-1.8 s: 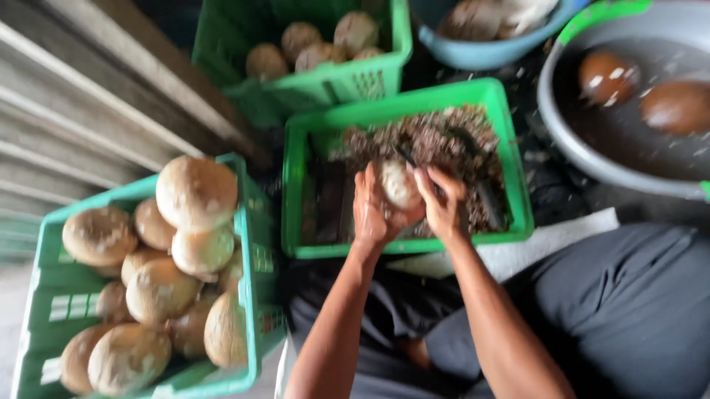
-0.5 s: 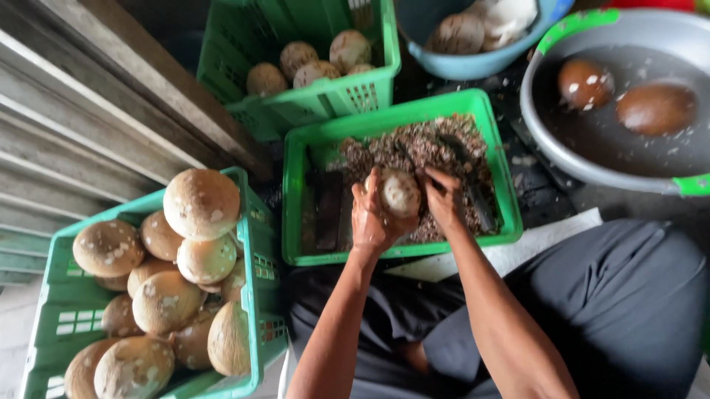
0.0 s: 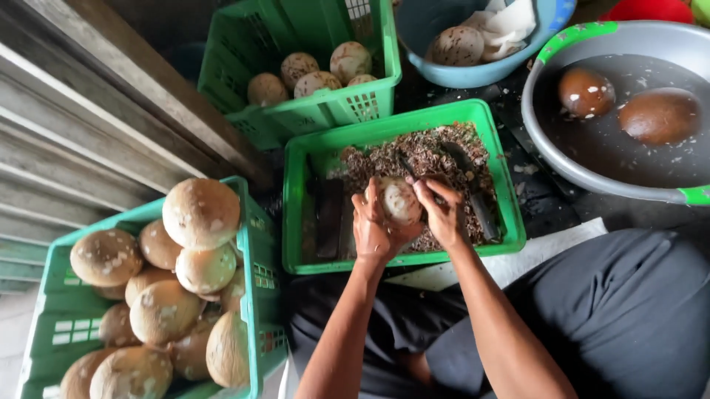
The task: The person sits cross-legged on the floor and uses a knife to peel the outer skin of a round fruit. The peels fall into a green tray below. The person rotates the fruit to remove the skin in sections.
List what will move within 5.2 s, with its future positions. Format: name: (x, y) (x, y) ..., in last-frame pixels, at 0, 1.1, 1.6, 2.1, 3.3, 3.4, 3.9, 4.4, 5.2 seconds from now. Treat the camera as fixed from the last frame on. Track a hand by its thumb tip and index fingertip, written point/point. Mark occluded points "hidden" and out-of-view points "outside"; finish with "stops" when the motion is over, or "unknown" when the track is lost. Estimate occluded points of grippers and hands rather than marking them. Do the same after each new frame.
dark peeling knife: (420, 186) (399, 194) (417, 178) (399, 184) (413, 178) (378, 196) (439, 169) (430, 169) (413, 169)
left hand: (420, 232)/(376, 177) (405, 234)/(376, 182) (418, 230)/(375, 182) (412, 230)/(373, 186) (421, 226)/(375, 187) (408, 223)/(375, 188) (433, 227)/(364, 166) (412, 226)/(378, 181) (416, 229)/(380, 176)
right hand: (413, 182)/(410, 179) (404, 200)/(403, 194) (405, 178)/(408, 176) (396, 187)/(398, 184) (401, 177)/(401, 175) (381, 201)/(378, 194) (441, 173)/(440, 174) (393, 188)/(392, 185) (405, 167)/(404, 169)

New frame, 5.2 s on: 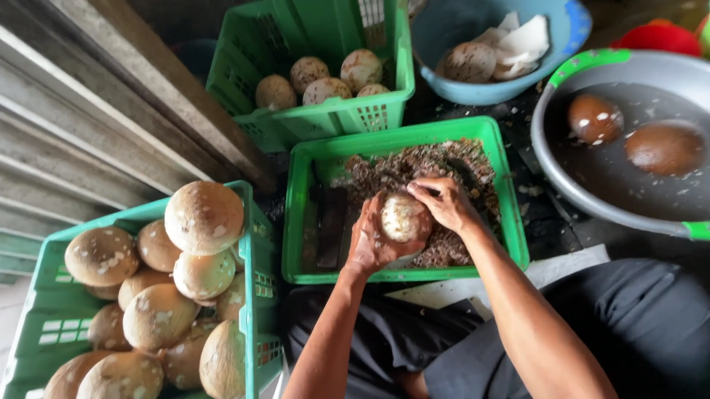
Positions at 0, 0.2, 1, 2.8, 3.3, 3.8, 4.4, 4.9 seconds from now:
partly peeled coconut: (404, 218) (399, 217) (400, 211) (401, 224) (401, 224) (401, 224) (402, 222) (369, 232)
dark peeling knife: (419, 187) (409, 200) (425, 186) (457, 191) (457, 193) (449, 191) (439, 210) (384, 211)
left hand: (420, 248)/(386, 192) (422, 242)/(386, 192) (428, 235)/(375, 197) unknown
right hand: (412, 185)/(410, 186) (405, 204)/(407, 199) (422, 192)/(419, 194) (460, 192)/(453, 193) (458, 194)/(452, 195) (448, 192)/(444, 194) (434, 198)/(435, 201) (401, 212)/(390, 208)

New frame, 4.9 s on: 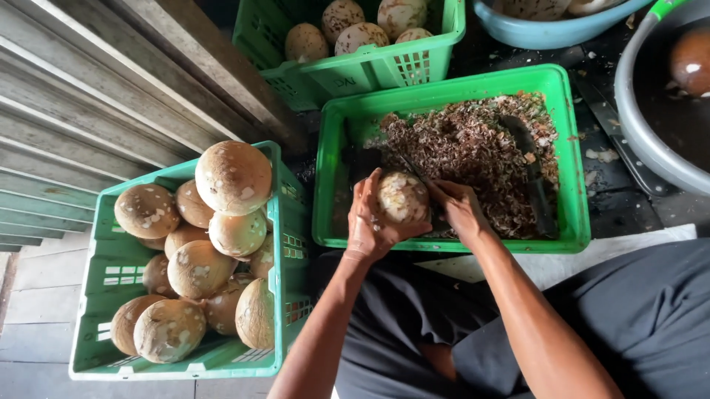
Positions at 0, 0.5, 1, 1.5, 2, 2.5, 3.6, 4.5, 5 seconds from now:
partly peeled coconut: (402, 199) (398, 204) (407, 191) (406, 186) (405, 190) (407, 190) (407, 191) (405, 178) (407, 184)
dark peeling knife: (420, 177) (368, 185) (403, 168) (428, 172) (420, 167) (420, 172) (436, 175) (383, 160) (460, 157)
left hand: (428, 230)/(381, 167) (424, 222)/(384, 175) (426, 215)/(382, 164) (428, 218)/(378, 164) (428, 228)/(384, 164) (424, 222)/(381, 163) (421, 232)/(387, 167) (428, 216)/(384, 160) (437, 226)/(375, 152)
right hand: (440, 179)/(427, 174) (380, 179)/(383, 180) (405, 167)/(405, 166) (417, 166)/(422, 166) (411, 168)/(409, 168) (407, 172)/(408, 172) (421, 179)/(424, 175) (389, 173)/(394, 170) (456, 165)/(456, 165)

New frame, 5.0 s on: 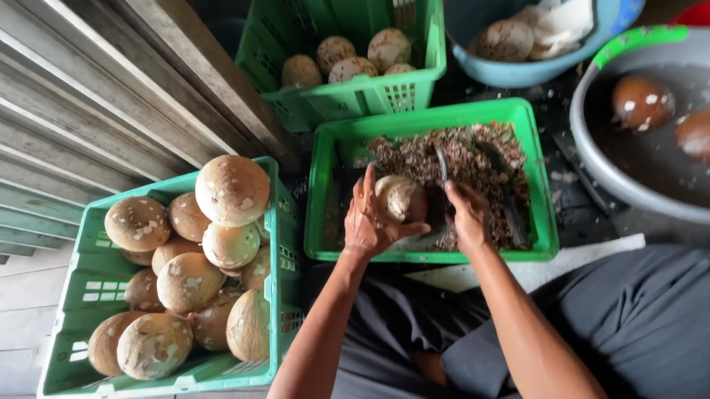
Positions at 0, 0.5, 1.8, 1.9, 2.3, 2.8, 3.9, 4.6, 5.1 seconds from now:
dark peeling knife: (446, 178) (383, 205) (404, 179) (413, 181) (414, 181) (413, 176) (399, 170) (380, 204) (384, 189)
left hand: (429, 236)/(372, 171) (421, 232)/(386, 189) (418, 239)/(389, 182) (417, 237)/(387, 185) (418, 234)/(385, 177) (422, 225)/(376, 184) (426, 221)/(385, 179) stops
right hand: (443, 185)/(443, 186) (397, 197)/(395, 198) (406, 186)/(407, 185) (405, 192)/(404, 193) (408, 178)/(409, 178) (405, 185)/(409, 180) (403, 182)/(403, 183) (397, 200)/(399, 201) (400, 185)/(400, 185)

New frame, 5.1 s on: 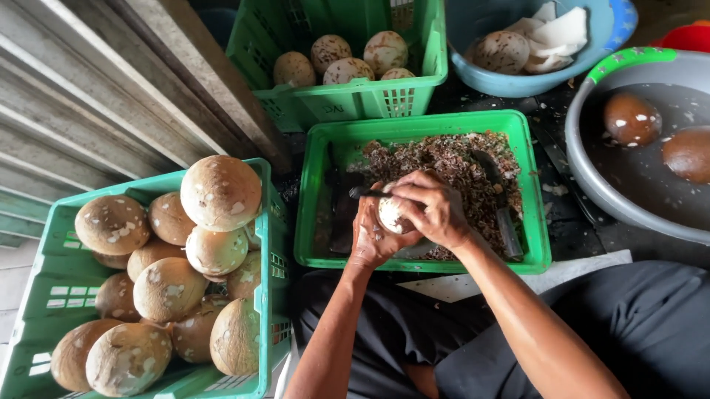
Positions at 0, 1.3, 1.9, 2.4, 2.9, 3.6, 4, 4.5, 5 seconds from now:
partly peeled coconut: (397, 212) (401, 205) (406, 207) (405, 209) (404, 211) (405, 211) (406, 210) (415, 208) (415, 209)
dark peeling knife: (384, 195) (428, 179) (424, 183) (456, 176) (378, 221) (414, 191) (420, 184) (440, 181) (407, 191)
left hand: (423, 232)/(381, 184) (429, 238)/(374, 183) (430, 234)/(385, 186) (427, 238)/(379, 186) (423, 236)/(390, 178) (431, 234)/(387, 188) (432, 235)/(390, 183) (438, 244)/(392, 172) (428, 227)/(403, 183)
right hand: (401, 192)/(400, 192) (428, 186)/(434, 186) (415, 184)/(418, 181) (456, 180)/(451, 177) (401, 214)/(398, 213) (411, 205)/(409, 206) (419, 189)/(419, 186) (442, 183)/(436, 187) (414, 199)/(416, 198)

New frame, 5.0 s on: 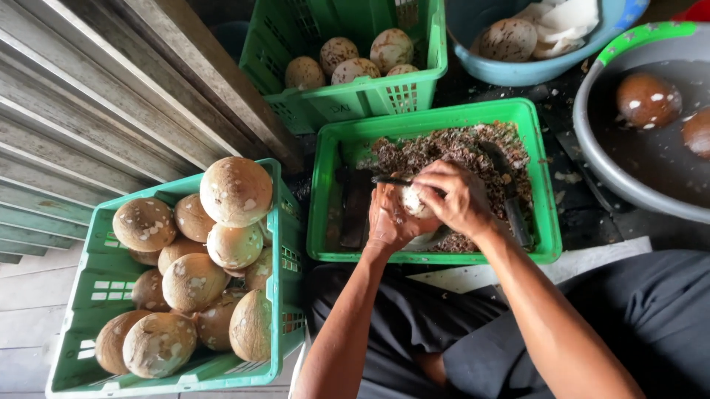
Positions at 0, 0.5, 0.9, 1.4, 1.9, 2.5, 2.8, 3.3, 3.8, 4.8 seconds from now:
dark peeling knife: (406, 183) (424, 182) (417, 174) (438, 180) (450, 190) (400, 183) (428, 177) (412, 185) (426, 168) (440, 193)
left hand: (431, 219)/(406, 177) (437, 227)/(401, 181) (431, 218)/(397, 178) (443, 220)/(399, 178) (437, 217)/(401, 170) (442, 224)/(408, 170) (444, 220)/(402, 173) (437, 222)/(402, 185) (445, 217)/(403, 176) (448, 233)/(401, 178)
right hand: (413, 191)/(415, 190) (416, 189)/(418, 187) (416, 190)/(418, 184) (426, 181)/(426, 182) (438, 189)/(436, 185) (416, 179)/(414, 179) (425, 176)/(424, 172) (412, 192)/(413, 190) (426, 180)/(425, 179) (428, 193)/(430, 188)

